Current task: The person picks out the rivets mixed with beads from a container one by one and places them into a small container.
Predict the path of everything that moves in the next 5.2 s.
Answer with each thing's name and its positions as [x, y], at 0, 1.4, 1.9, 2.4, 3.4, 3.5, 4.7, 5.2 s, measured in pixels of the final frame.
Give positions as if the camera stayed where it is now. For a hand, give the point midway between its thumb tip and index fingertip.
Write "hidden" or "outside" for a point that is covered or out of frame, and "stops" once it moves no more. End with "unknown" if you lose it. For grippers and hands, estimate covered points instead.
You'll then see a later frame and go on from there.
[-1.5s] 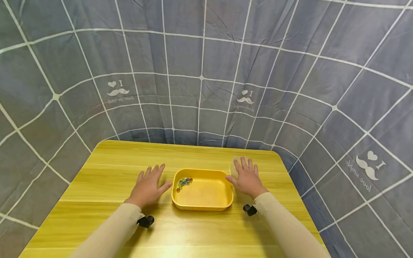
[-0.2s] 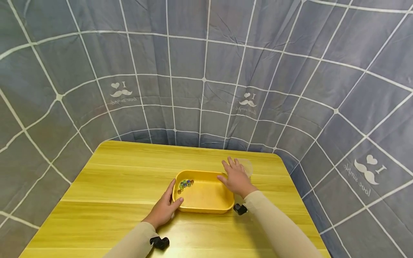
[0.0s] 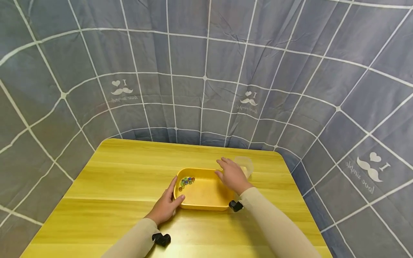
right hand: [214, 168] [191, 180] [190, 183] [190, 184] [192, 183] [192, 183] [196, 184] [196, 185]

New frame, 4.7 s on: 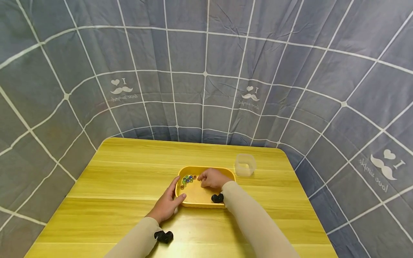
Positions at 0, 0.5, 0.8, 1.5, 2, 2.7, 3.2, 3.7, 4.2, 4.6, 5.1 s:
small gold rivet: hidden hidden hidden hidden [199, 181] [194, 186] [194, 185] [195, 180] [197, 177] [202, 173] [212, 164]
right hand: [197, 184] [197, 185] [198, 184] [196, 184] [197, 184] [192, 189] [192, 187] [193, 183] [196, 178] [200, 173] [210, 165]

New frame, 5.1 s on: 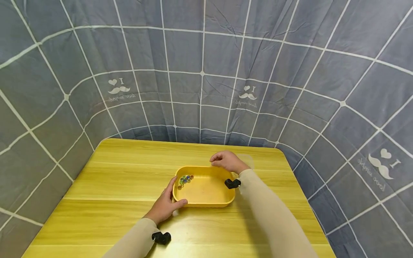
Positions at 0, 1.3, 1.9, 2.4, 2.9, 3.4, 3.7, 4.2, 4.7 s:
small gold rivet: [210, 163] [239, 155] [241, 158] [241, 158] hidden hidden hidden hidden hidden
right hand: [209, 164] [237, 156] [239, 158] [239, 160] [241, 156] [242, 155] [237, 154] [217, 156] [201, 162]

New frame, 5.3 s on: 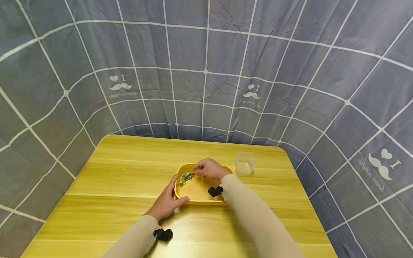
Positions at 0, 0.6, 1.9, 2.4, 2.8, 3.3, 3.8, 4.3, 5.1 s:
right hand: [192, 173] [191, 178] [191, 184] [191, 185] [192, 186] [192, 185] [193, 183] [193, 183] [198, 186]

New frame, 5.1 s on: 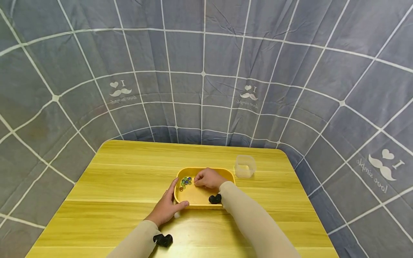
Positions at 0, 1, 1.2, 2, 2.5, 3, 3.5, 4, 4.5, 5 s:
small gold rivet: [194, 183] [194, 177] [194, 177] [198, 172] [205, 166] [217, 159] [231, 156] [243, 158] stops
right hand: [192, 186] [192, 179] [192, 179] [196, 174] [203, 168] [215, 161] [229, 157] [241, 159] stops

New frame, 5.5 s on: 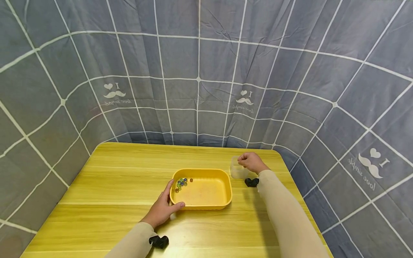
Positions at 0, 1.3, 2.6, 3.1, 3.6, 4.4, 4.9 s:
right hand: [236, 163] [216, 159] [184, 179] [180, 185] [180, 189] [177, 191] [175, 193]

